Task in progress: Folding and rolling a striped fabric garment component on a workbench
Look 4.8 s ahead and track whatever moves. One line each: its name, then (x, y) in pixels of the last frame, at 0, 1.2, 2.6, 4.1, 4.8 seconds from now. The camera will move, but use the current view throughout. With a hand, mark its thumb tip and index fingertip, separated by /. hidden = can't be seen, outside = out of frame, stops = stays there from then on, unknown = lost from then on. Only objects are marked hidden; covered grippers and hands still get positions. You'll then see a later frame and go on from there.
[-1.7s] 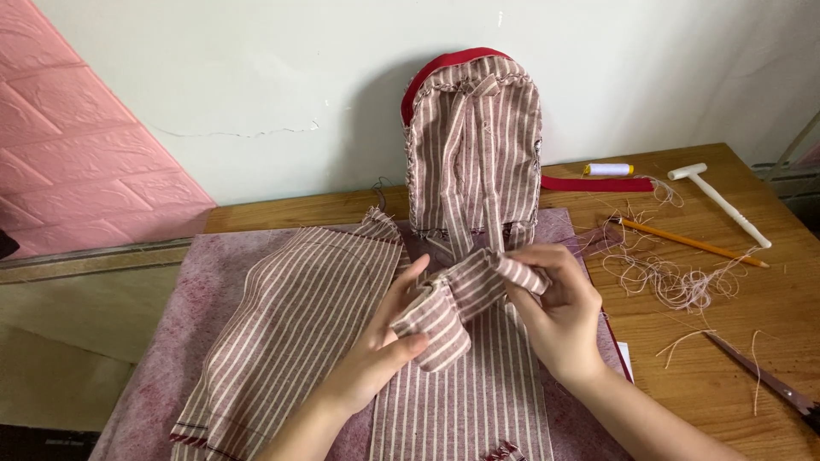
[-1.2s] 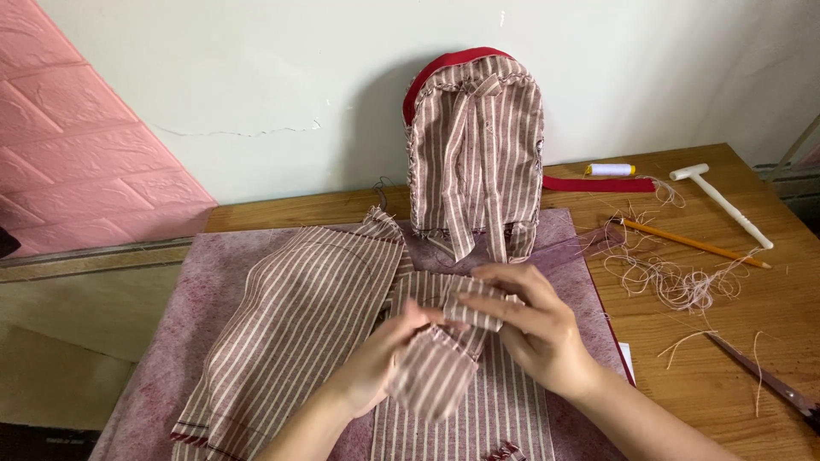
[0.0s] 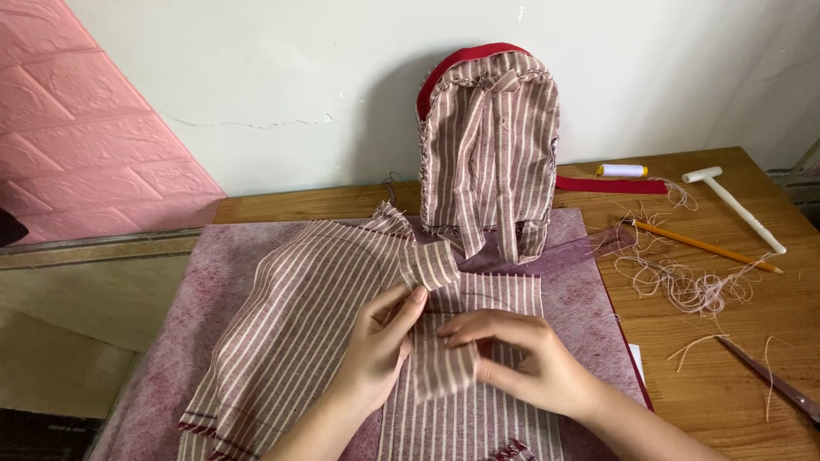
small pink striped fabric band: (436, 318) (461, 311) (461, 307) (443, 306) (450, 307)
left hand: (423, 301)/(436, 303) (441, 323)/(438, 322) (446, 330)/(440, 310) (429, 313)/(430, 290) (421, 327)/(431, 305)
right hand: (467, 366)/(451, 341) (479, 318)/(467, 291) (490, 298)/(471, 301) (482, 330)/(469, 299) (476, 331)/(471, 302)

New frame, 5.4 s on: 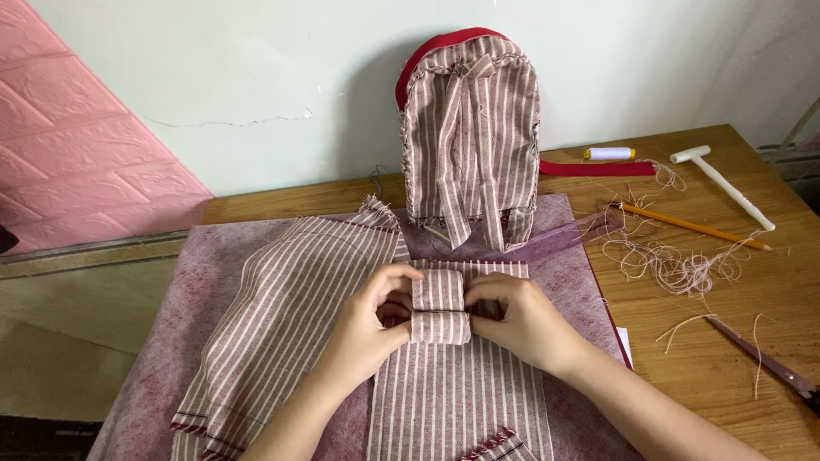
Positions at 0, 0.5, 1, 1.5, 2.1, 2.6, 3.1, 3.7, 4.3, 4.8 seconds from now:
small pink striped fabric band: (438, 307) (457, 282) (464, 290) (438, 313) (432, 343) (436, 350) (420, 325) (429, 332) stops
left hand: (415, 328)/(417, 282) (425, 311)/(413, 281) (429, 322)/(440, 297) (430, 327)/(437, 316) (430, 334)/(442, 328) (448, 364)/(457, 340) (430, 329)/(436, 318) (432, 330)/(440, 307) stops
right hand: (475, 323)/(460, 309) (480, 306)/(469, 278) (486, 312)/(470, 284) (468, 332)/(460, 312) (441, 413)/(453, 283) (443, 403)/(451, 320) (464, 383)/(467, 304) (455, 345)/(448, 313) (455, 353)/(459, 334) (468, 316)/(454, 314)

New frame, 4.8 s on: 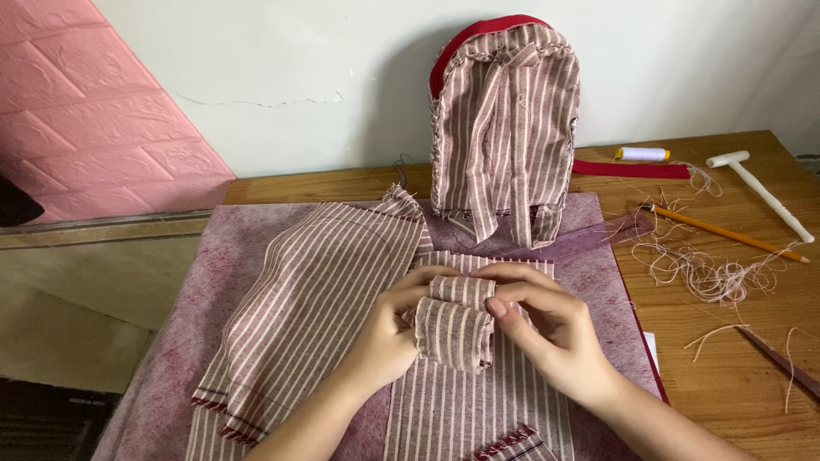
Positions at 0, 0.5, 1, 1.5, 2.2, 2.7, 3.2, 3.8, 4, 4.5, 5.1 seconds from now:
small pink striped fabric band: (455, 324) (453, 326) (446, 318) (448, 314) (470, 296) (458, 309) (458, 310) (464, 304) (463, 304) (466, 297) (461, 304)
left hand: (459, 321)/(468, 297) (458, 318)/(468, 297) (450, 313)/(463, 289) (453, 315)/(458, 291) (469, 325)/(469, 294) (458, 338)/(457, 299) (462, 331)/(471, 283) (452, 321)/(453, 304) (455, 322)/(454, 301) (464, 314)/(448, 262) (462, 310)/(446, 257)
right hand: (495, 308)/(480, 306) (494, 317)/(481, 311) (479, 341)/(480, 300) (484, 330)/(483, 303) (480, 325)/(489, 302) (468, 328)/(469, 309) (473, 330)/(466, 293) (471, 323)/(459, 292) (470, 328)/(460, 295) (484, 312)/(476, 289) (472, 330)/(465, 314)

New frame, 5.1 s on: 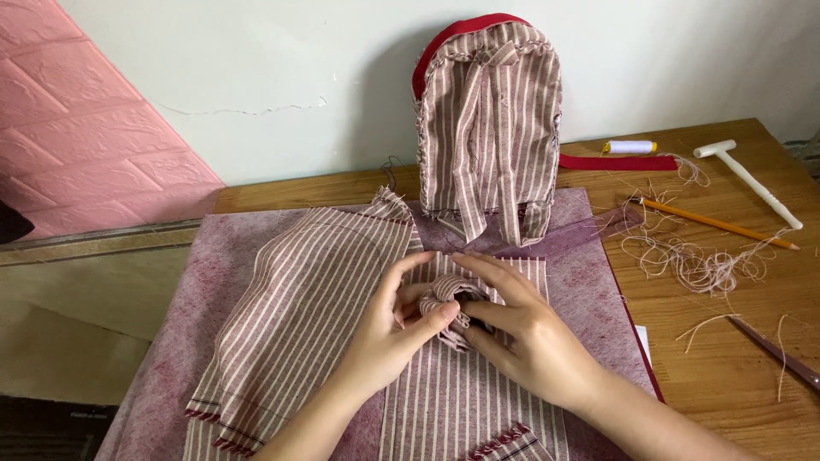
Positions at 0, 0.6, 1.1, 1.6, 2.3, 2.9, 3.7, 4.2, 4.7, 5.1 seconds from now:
small pink striped fabric band: (451, 306) (448, 310) (450, 312) (444, 308) (445, 295) (445, 291) (444, 303) (455, 313) (453, 316) (487, 285)
left hand: (452, 312)/(435, 258) (462, 329)/(445, 263) (465, 337)/(451, 273) (454, 324)/(442, 269) (441, 306)/(425, 258) (441, 306)/(426, 260) (455, 322)/(442, 273) (455, 312)/(449, 290) (458, 315)/(448, 295) (433, 298)/(439, 284)
right hand: (463, 332)/(455, 316) (464, 331)/(454, 315) (466, 336)/(458, 323) (457, 338)/(448, 295) (473, 338)/(464, 257) (461, 337)/(460, 261) (464, 332)/(456, 292) (464, 332)/(462, 320) (463, 332)/(469, 322) (501, 297)/(484, 288)

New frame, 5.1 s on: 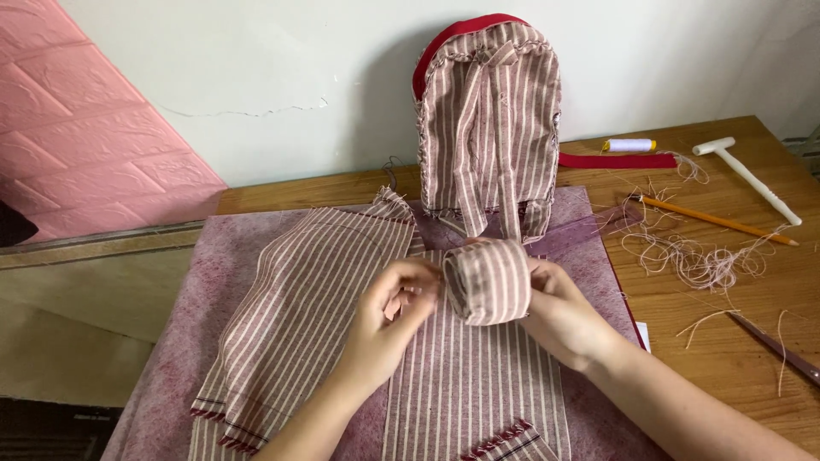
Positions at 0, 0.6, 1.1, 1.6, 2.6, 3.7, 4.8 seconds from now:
small pink striped fabric band: (487, 282) (492, 297) (460, 311) (446, 320) (451, 306) (423, 308) (431, 312)
left hand: (434, 295)/(440, 282) (463, 330)/(467, 309) (455, 323)/(457, 290) (448, 319)/(456, 305) (443, 325)/(441, 296) (426, 309)/(420, 297) (433, 318)/(424, 313)
right hand: (501, 294)/(484, 285) (500, 312)/(466, 277) (481, 322)/(464, 298) (475, 338)/(470, 312) (483, 315)/(481, 316) (466, 363)/(456, 350) (473, 334)/(466, 308)

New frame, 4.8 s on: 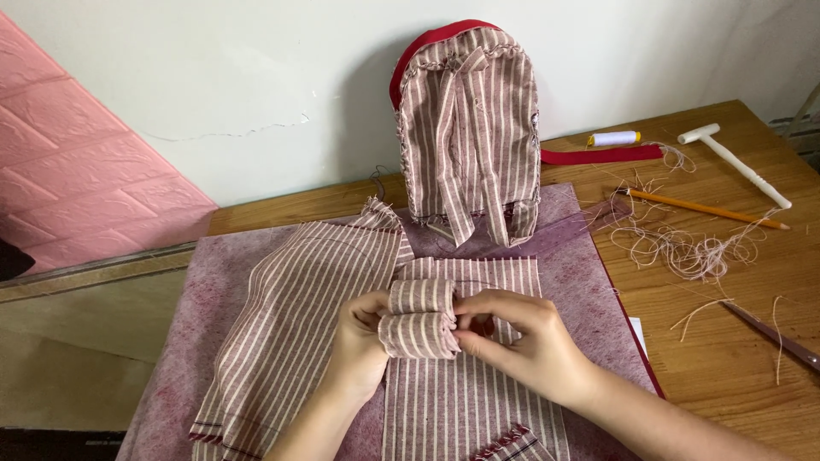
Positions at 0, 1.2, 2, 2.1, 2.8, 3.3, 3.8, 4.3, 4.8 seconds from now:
small pink striped fabric band: (419, 319) (447, 310) (454, 301) (452, 302) (446, 303) (444, 306) (441, 331) (423, 322) (428, 324)
left hand: (422, 324)/(413, 320) (428, 324)/(429, 311) (460, 340)/(451, 298) (457, 340)/(455, 304) (450, 338)/(450, 302) (450, 333)/(425, 256) (450, 344)/(445, 297) (429, 333)/(423, 302) (411, 328)/(422, 301)
right hand: (460, 339)/(453, 314) (466, 320)/(459, 304) (462, 328)/(467, 306) (462, 325)/(470, 313) (457, 323)/(461, 312) (468, 314)/(466, 296) (463, 341)/(456, 326) (456, 354)/(457, 296) (450, 364)/(452, 360)

